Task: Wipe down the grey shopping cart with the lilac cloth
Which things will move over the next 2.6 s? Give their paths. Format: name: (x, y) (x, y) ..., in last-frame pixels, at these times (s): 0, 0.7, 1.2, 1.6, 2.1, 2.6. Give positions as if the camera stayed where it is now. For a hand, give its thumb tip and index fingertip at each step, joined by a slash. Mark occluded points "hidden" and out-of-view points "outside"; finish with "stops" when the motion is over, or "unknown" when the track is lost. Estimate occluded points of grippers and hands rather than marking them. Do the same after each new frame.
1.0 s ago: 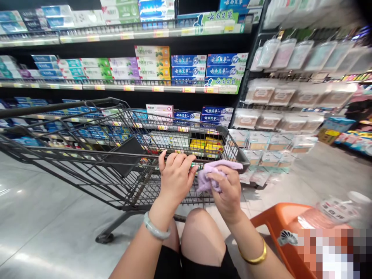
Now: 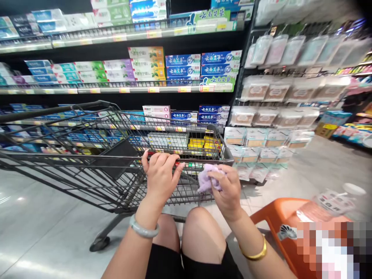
lilac cloth: (209, 177) (214, 177) (224, 183) (231, 168) (231, 172) (232, 156)
grey wire shopping cart: (133, 162) (139, 166) (146, 165) (143, 164) (141, 162) (136, 160)
left hand: (183, 163)/(178, 158) (209, 164)/(208, 158) (209, 166)/(203, 160) (206, 167)/(200, 161) (205, 168)/(200, 162) (202, 168)/(201, 163)
right hand: (214, 180)/(207, 176) (218, 183)/(211, 178) (229, 179)/(229, 176) (236, 155)/(240, 153) (234, 158)/(238, 156) (227, 146)/(231, 139)

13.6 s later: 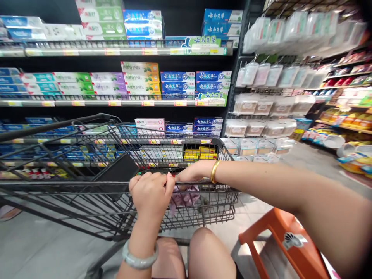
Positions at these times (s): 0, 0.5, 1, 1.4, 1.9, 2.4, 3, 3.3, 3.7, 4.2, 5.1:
lilac cloth: (185, 197) (202, 196) (205, 182) (211, 184) (227, 169) (227, 187) (240, 179) (238, 192) (231, 197) (226, 200) (226, 194)
grey wire shopping cart: (133, 182) (133, 184) (137, 186) (142, 187) (141, 186) (140, 190) (139, 191) (146, 190) (159, 186) (162, 187) (156, 189)
left hand: (169, 175)/(165, 187) (169, 174)/(166, 187) (169, 174)/(165, 187) (183, 174)/(178, 182) (198, 179)/(192, 188) (196, 179)/(190, 188) (181, 180)/(176, 193) (182, 184)/(180, 188) (233, 187)/(217, 196) (230, 200)/(207, 209) (225, 203)/(204, 212)
right hand: (177, 192)/(175, 191) (201, 197)/(194, 197) (208, 181)/(195, 183) (211, 181)/(200, 183) (234, 188)/(218, 175) (235, 202)/(221, 198) (242, 194)/(237, 185) (239, 192)/(243, 184) (233, 196)/(234, 188) (226, 202)/(226, 191) (224, 190)/(226, 179)

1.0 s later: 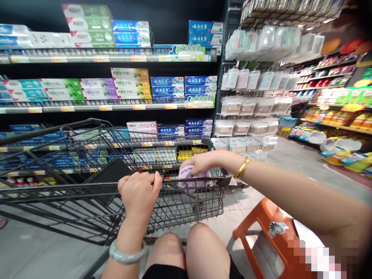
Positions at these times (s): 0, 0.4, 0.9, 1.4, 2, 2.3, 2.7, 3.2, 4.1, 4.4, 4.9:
lilac cloth: (192, 177) (197, 179) (211, 165) (211, 181) (223, 173) (222, 185) (218, 191) (213, 195) (213, 188) (210, 199) (208, 197)
grey wire shopping cart: (127, 184) (130, 184) (130, 184) (129, 187) (127, 188) (134, 187) (147, 183) (149, 183) (144, 186) (140, 187) (138, 187)
left hand: (157, 172)/(155, 185) (170, 171)/(166, 179) (185, 175)/(180, 184) (182, 175)/(178, 184) (169, 177)/(165, 190) (169, 180)/(168, 184) (216, 181)/(203, 190) (213, 192)/(193, 202) (209, 195)/(191, 205) (208, 194)/(189, 205) (203, 198)/(185, 208)
right hand: (194, 177)/(183, 179) (197, 177)/(187, 179) (217, 182)/(203, 171) (219, 194)/(205, 190) (225, 186)/(219, 179) (223, 185)/(227, 178) (219, 190)/(220, 183) (213, 196)/(214, 186) (211, 185)/(212, 175) (209, 190)/(210, 184) (206, 188)/(208, 183)

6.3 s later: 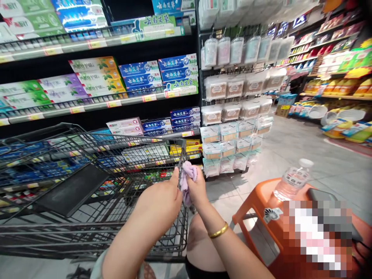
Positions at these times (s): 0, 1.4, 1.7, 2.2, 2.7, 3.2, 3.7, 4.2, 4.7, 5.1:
lilac cloth: (187, 180) (190, 156) (192, 174) (192, 184) (192, 199) (189, 197) (186, 206) (183, 206) (185, 196) (187, 197)
grey wire shopping cart: (100, 201) (106, 198) (103, 199) (101, 200) (99, 201) (96, 202) (94, 203) (92, 204) (88, 206) (82, 211)
left hand: (174, 188)/(175, 170) (184, 162)/(181, 155) (186, 166)/(181, 158) (186, 166)/(181, 158) unknown
right hand: (187, 175)/(188, 168) (188, 153)/(190, 147) (192, 166)/(192, 162) (192, 175)/(193, 170) (192, 190)/(193, 183) (188, 189)/(190, 181) (184, 199)/(185, 190) (180, 198)/(183, 189) (185, 188)/(188, 182) (186, 188)/(190, 182)

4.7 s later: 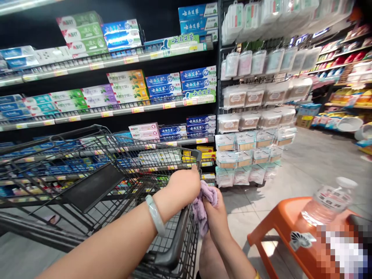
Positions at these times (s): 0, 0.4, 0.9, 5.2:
lilac cloth: (203, 204) (205, 206) (208, 200) (180, 182)
grey wire shopping cart: (116, 201) (112, 206) (110, 211) hidden
left hand: (194, 180)/(194, 166) (191, 191)/(193, 177) (192, 196)/(195, 180) unknown
right hand: (203, 196)/(206, 190) (205, 196)/(207, 190) (207, 194)/(211, 186) (183, 181)/(174, 172)

